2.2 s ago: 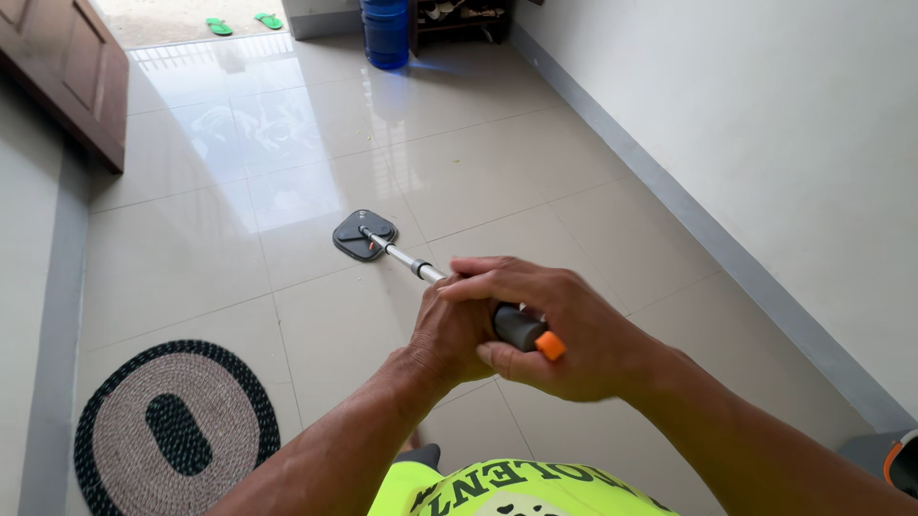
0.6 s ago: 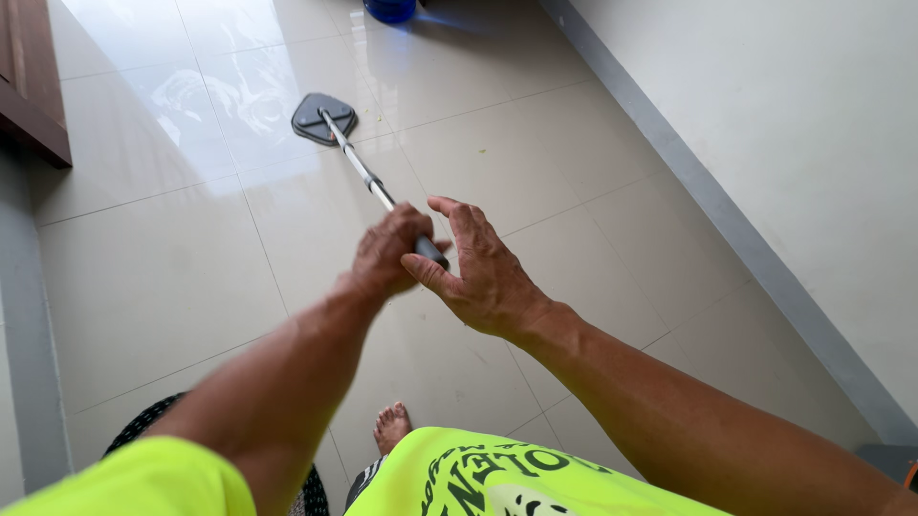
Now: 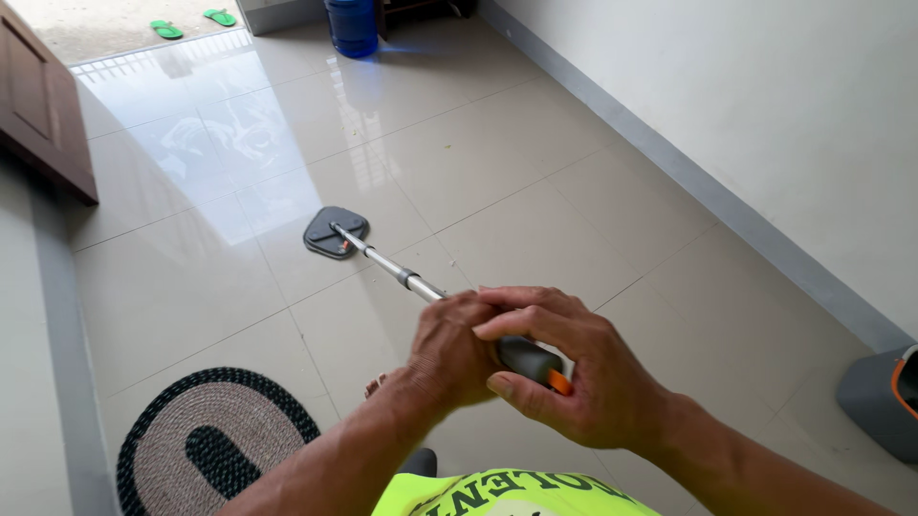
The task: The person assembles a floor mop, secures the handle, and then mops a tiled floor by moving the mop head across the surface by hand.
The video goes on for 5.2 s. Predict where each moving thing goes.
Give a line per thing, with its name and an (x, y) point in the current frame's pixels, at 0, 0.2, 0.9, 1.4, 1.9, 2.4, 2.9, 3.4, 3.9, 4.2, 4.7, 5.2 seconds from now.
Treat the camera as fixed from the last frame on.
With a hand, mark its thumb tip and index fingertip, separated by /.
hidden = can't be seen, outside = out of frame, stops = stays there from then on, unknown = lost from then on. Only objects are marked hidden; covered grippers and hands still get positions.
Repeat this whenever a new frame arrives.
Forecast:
gray flat mop with silver pole and orange tip: (406, 277) (422, 315) (256, 150) (217, 106) (242, 176) (323, 371) (227, 212) (171, 99) (235, 182) (296, 321) (149, 378) (170, 185)
left hand: (527, 350)/(518, 324) (566, 403)/(549, 384) (339, 213)/(338, 199) (273, 129)/(261, 140) (339, 216)/(330, 207) (520, 481)/(496, 458) (326, 287)/(324, 270) (225, 122)/(212, 134) (305, 214)/(292, 218) (428, 374)/(417, 369) (365, 485)/(347, 454) (257, 252)/(261, 235)
right hand: (494, 385)/(484, 333) (545, 445)/(504, 383) (283, 193)/(267, 173) (237, 193)/(273, 148) (262, 231)/(282, 174) (430, 498)/(404, 475) (260, 275)/(238, 262) (173, 214)/(190, 176) (238, 262)/(258, 196) (338, 423)/(330, 406) outside (126, 251)/(136, 205)

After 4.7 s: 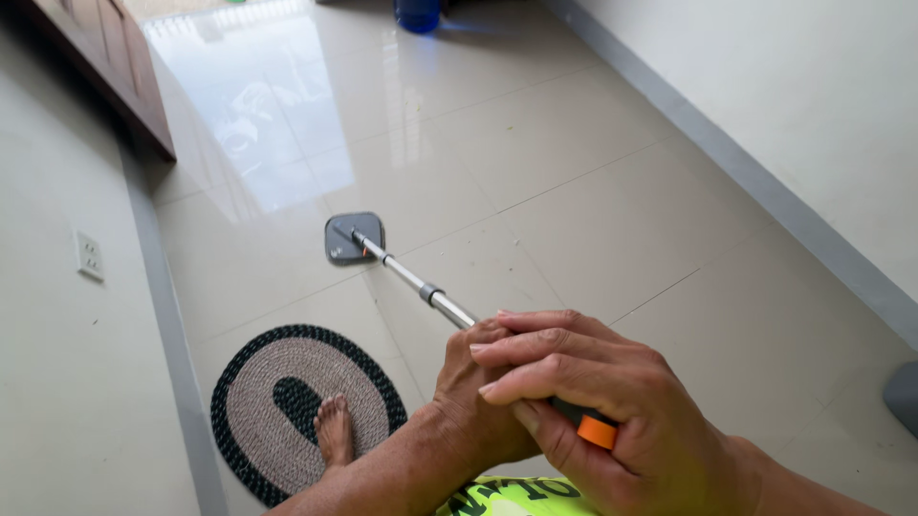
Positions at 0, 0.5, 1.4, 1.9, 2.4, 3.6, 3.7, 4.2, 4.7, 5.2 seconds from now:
gray flat mop with silver pole and orange tip: (427, 292) (324, 153) (294, 220) (259, 414) (247, 250) (308, 459) outside (249, 420) (223, 183) (243, 238)
left hand: (583, 396)/(557, 373) (378, 221)/(379, 205) (395, 282)/(385, 265) outside/(410, 509) (336, 312)/(333, 295) outside outside outside (284, 207)/(268, 215) (305, 254)/(290, 266)
right hand: (518, 416)/(499, 405) (322, 204)/(326, 165) (337, 296)/(352, 249) outside (241, 318)/(218, 299) outside outside outside (246, 351)/(259, 289) (282, 417)/(309, 345)

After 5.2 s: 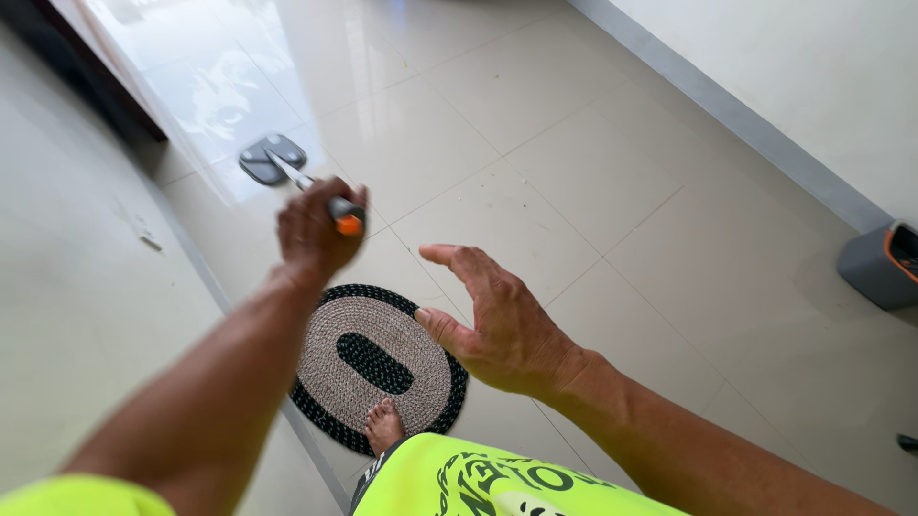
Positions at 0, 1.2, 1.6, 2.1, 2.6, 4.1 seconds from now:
gray flat mop with silver pole and orange tip: (301, 181) (285, 211) (246, 132) (281, 190) (337, 438) (231, 232)
left hand: (363, 192)/(349, 205) (351, 236)/(342, 243) (293, 146)/(281, 161) (333, 197)/(326, 215) (472, 393)/(453, 380) (298, 228)/(289, 251)
right hand: (418, 318)/(424, 257) (330, 313)/(324, 232) (378, 279)/(372, 229) (373, 305)/(373, 226) outside (401, 384)/(381, 312)

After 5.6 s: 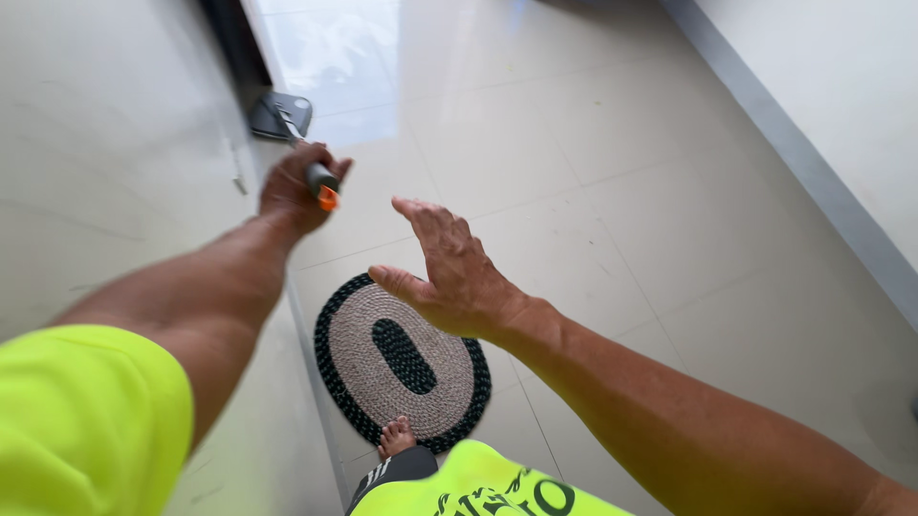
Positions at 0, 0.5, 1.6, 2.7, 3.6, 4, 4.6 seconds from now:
gray flat mop with silver pole and orange tip: (296, 135) (288, 128) (239, 262) (283, 171) (218, 374) (230, 162) (250, 111)
left hand: (354, 170)/(336, 173) (330, 141)/(322, 158) (321, 291)/(323, 300) (331, 193)/(322, 206) (332, 386)/(310, 369) (281, 180)/(267, 186) (296, 135)/(282, 146)
right hand: (374, 280)/(396, 205) (417, 361)/(429, 276) (221, 395)/(183, 377) (371, 375)/(382, 285) outside (245, 373)/(230, 270) (332, 351)/(328, 274)

